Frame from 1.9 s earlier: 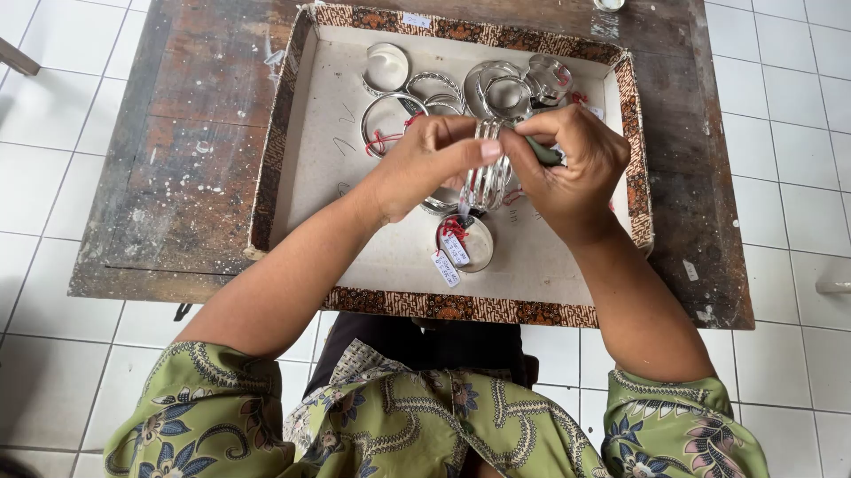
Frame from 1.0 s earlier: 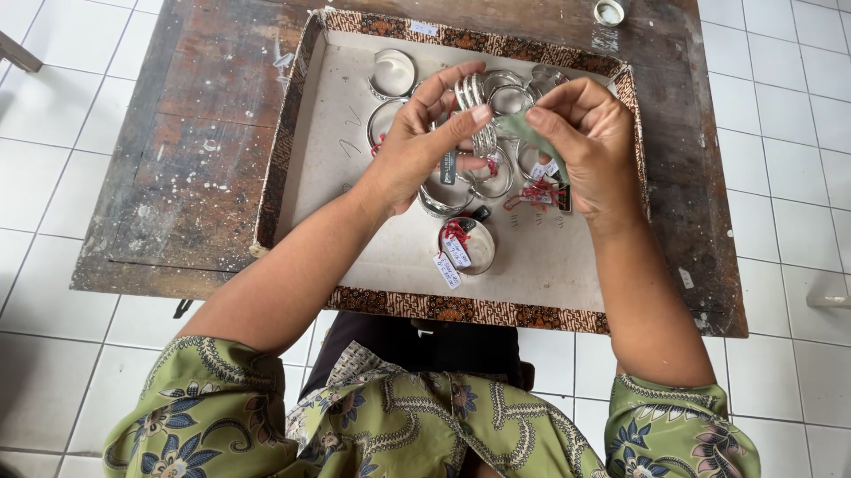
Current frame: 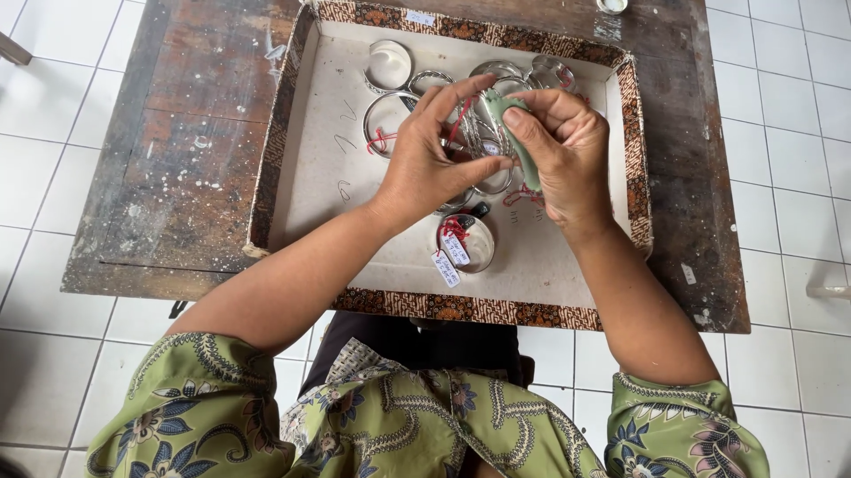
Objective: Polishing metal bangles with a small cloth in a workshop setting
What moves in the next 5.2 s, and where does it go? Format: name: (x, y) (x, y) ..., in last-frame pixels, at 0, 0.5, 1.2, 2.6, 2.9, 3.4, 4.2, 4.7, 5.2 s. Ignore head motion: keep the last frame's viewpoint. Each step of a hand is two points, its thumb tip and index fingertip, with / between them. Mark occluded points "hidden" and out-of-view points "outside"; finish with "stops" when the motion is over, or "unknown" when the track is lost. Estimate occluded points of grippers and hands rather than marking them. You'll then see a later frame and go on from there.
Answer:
multi-strand silver bangle: (483, 123) (484, 123) (496, 112) (486, 113) (479, 105) (485, 120) (483, 105) (493, 122) (480, 109)
small green polishing cloth: (516, 137) (512, 148) (527, 149) (517, 142) (510, 148) (511, 151) (505, 159) (516, 140) (511, 130)
left hand: (513, 165)/(491, 79) (500, 166)/(492, 75) (516, 162)/(480, 44) (502, 150)/(496, 70) (493, 136)/(478, 65) (489, 153)/(494, 72) (500, 130)/(482, 59) (513, 162)/(497, 65) (482, 104)/(483, 85)
right hand: (508, 115)/(509, 101) (509, 112)/(499, 116) (531, 110)/(521, 111) (516, 105)/(504, 119) (510, 111)/(511, 145) (515, 107)/(501, 131) (518, 115)/(514, 140) (522, 106)/(514, 136) (507, 130)/(512, 146)

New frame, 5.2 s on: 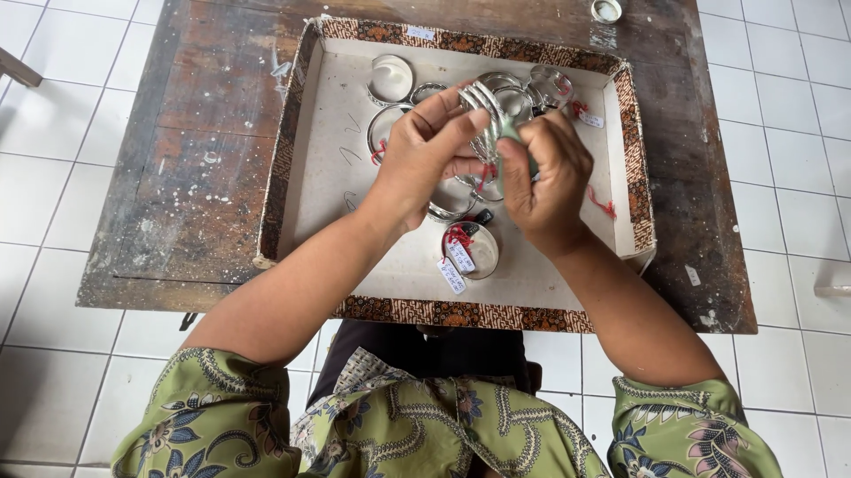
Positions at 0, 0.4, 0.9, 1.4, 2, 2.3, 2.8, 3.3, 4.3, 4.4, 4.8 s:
multi-strand silver bangle: (483, 119) (486, 121) (495, 122) (492, 129) (467, 105) (462, 103) (467, 112) (486, 120) (482, 114) (485, 116) (517, 127)
small green polishing cloth: (513, 139) (501, 162) (518, 173) (514, 163) (539, 127) (526, 129) (499, 155) (541, 152) (533, 142) (545, 130) (567, 125)
left hand: (484, 115)/(485, 96) (482, 109)/(483, 99) (515, 159)/(494, 76) (505, 168)/(498, 76) (467, 101)/(460, 55) (453, 89)/(455, 59) (469, 106)/(465, 64) (504, 139)/(498, 78) (460, 99)/(459, 89) (464, 104)/(458, 102) (507, 152)/(507, 158)
right hand: (509, 139)/(514, 154) (506, 141)/(505, 166) (520, 120)/(502, 151) (524, 115)/(497, 139) (560, 88)/(537, 93) (532, 109)/(533, 88) (501, 131)/(511, 126) (520, 139)/(523, 132) (527, 126)/(528, 115) (522, 130)/(538, 108) (540, 103)/(536, 81)

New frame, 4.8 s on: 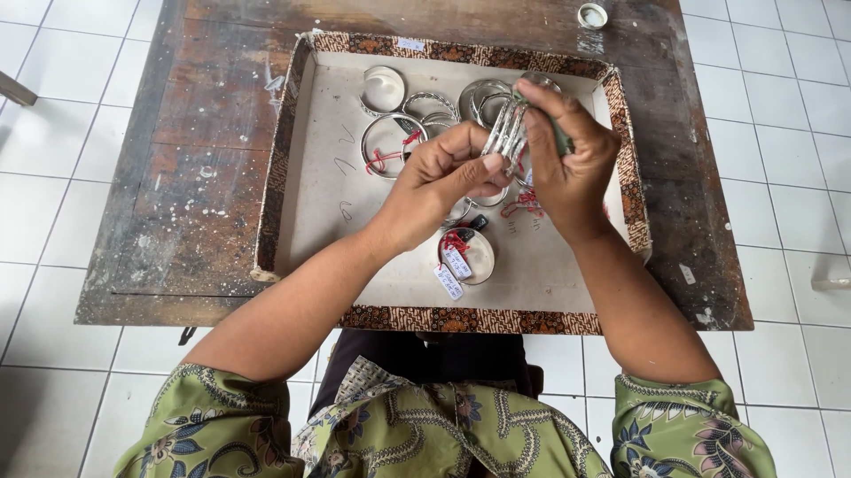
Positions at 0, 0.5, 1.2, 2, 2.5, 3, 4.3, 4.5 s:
multi-strand silver bangle: (507, 135) (483, 147) (488, 117) (459, 128) (470, 107) (484, 92) (498, 147) (494, 164)
small green polishing cloth: (556, 133) (549, 110) (541, 79) (509, 113) (485, 135) (494, 121) (500, 92) (495, 128)
left hand: (497, 161)/(498, 167) (495, 154)/(504, 151) (468, 127)/(472, 138) (462, 123)/(464, 127) (476, 140)/(464, 86) (473, 146)/(483, 92) (497, 153)/(504, 157) (496, 153)/(504, 160)
right hand: (529, 112)/(524, 91) (510, 131)/(480, 113) (552, 98)/(537, 67) (519, 115)/(504, 104) (488, 134)/(494, 131) (488, 138)/(484, 119) (511, 119)/(498, 96) (510, 125)/(490, 107)

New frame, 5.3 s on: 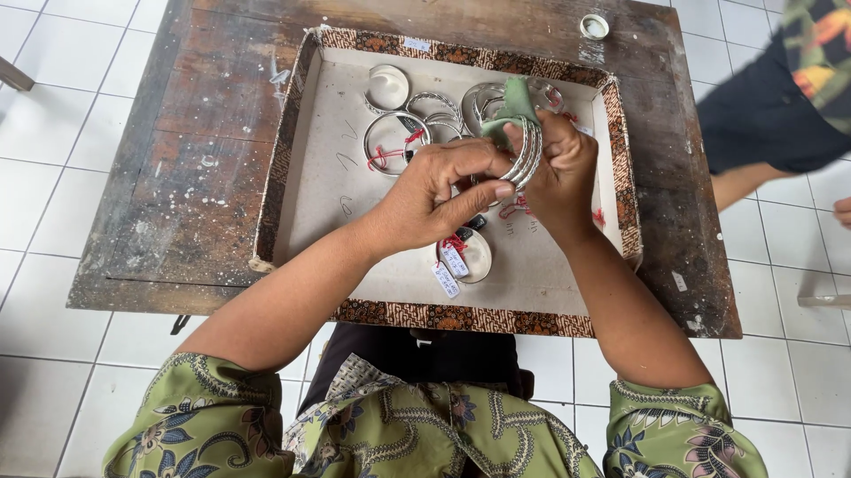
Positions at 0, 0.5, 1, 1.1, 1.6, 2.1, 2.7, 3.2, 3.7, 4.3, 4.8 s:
multi-strand silver bangle: (516, 154) (530, 151) (494, 174) (496, 169) (484, 108) (463, 128) (469, 115) (495, 109) (487, 126) (477, 124) (478, 121)
small green polishing cloth: (512, 108) (509, 110) (489, 153) (508, 144) (523, 114) (467, 157) (485, 132) (508, 128) (513, 139) (502, 140) (494, 142)
left hand: (516, 187)/(518, 189) (525, 189)/(523, 187) (497, 156)/(503, 165) (503, 160)/(507, 173) (448, 103)/(469, 97) (456, 110)/(472, 86) (469, 118)/(473, 81) (495, 112)/(498, 72) (493, 126)/(500, 93) (479, 114)/(481, 78) (480, 117)/(483, 80)
right hand: (519, 132)/(513, 140) (503, 111)/(502, 145) (505, 134)/(489, 125) (519, 129)/(504, 119) (511, 139)/(515, 128) (465, 166)/(462, 169) (483, 139)/(474, 142) (515, 119)/(499, 117) (513, 155)/(511, 160) (501, 146)/(496, 156) (499, 139)/(485, 138)

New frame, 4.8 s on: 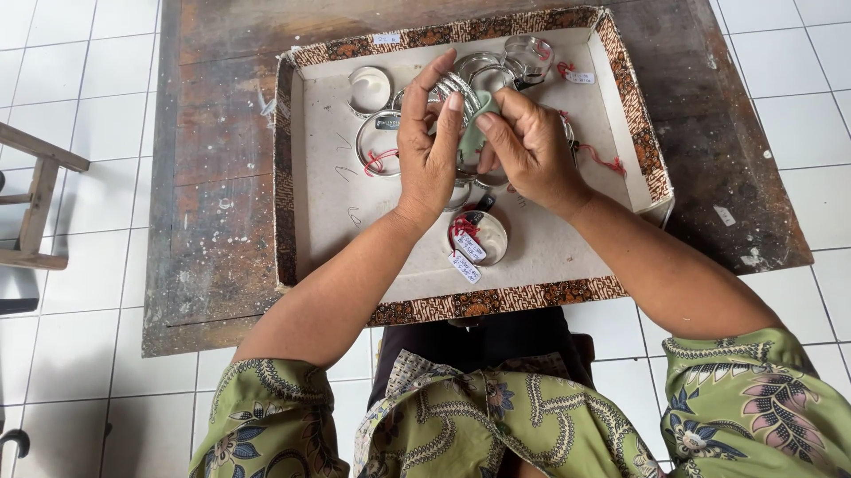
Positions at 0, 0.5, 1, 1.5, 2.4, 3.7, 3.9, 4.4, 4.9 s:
multi-strand silver bangle: (455, 104) (454, 104) (454, 107) (465, 111) (457, 98) (467, 91) (451, 88) stops
small green polishing cloth: (476, 121) (472, 128) (481, 119) (495, 115) (485, 105) (491, 93) (472, 107) (480, 114) (473, 120)
left hand: (455, 99)/(450, 60) (449, 96)/(449, 62) (448, 93)/(445, 62) (470, 109)/(463, 66) (462, 103)/(447, 53) (469, 120)/(446, 52) (449, 102)/(432, 55) (455, 102)/(445, 65) (453, 98)/(436, 58)
right hand: (478, 118)/(467, 119) (472, 120)/(478, 141) (482, 128)/(467, 132) (501, 128)/(505, 139) (481, 111)/(467, 113) (486, 109)/(472, 109) (470, 124)/(453, 114) (470, 120)/(464, 124) (474, 113)/(458, 107)

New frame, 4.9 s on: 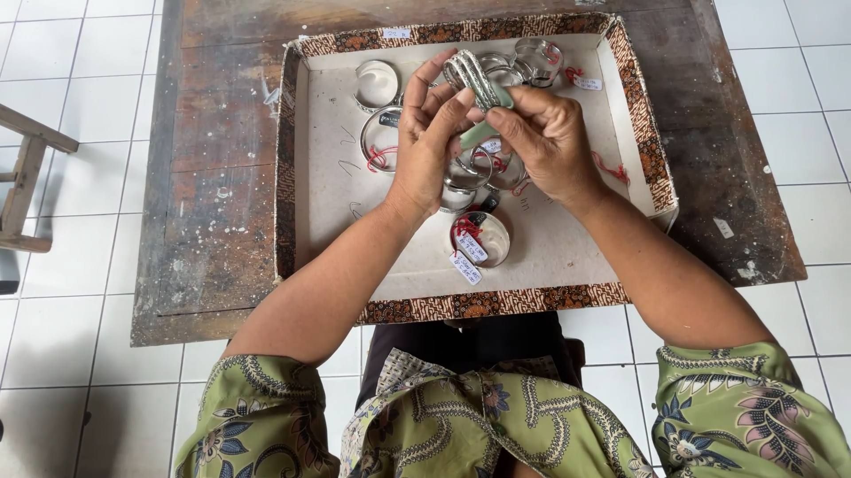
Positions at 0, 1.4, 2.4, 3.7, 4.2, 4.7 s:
multi-strand silver bangle: (469, 84) (468, 94) (460, 100) (495, 123) (496, 102) (467, 87)
small green polishing cloth: (487, 119) (479, 131) (465, 140) (511, 109) (497, 106) (538, 60)
left hand: (467, 96)/(452, 54) (460, 86)/(459, 62) (442, 81)/(458, 54) (494, 161)/(513, 64) (514, 152)/(491, 61) (465, 97)/(458, 38)
right hand: (489, 112)/(472, 106) (486, 119)/(484, 136) (473, 127)/(493, 153) (521, 82)/(506, 88) (504, 97)/(489, 101) (545, 62)/(543, 35)

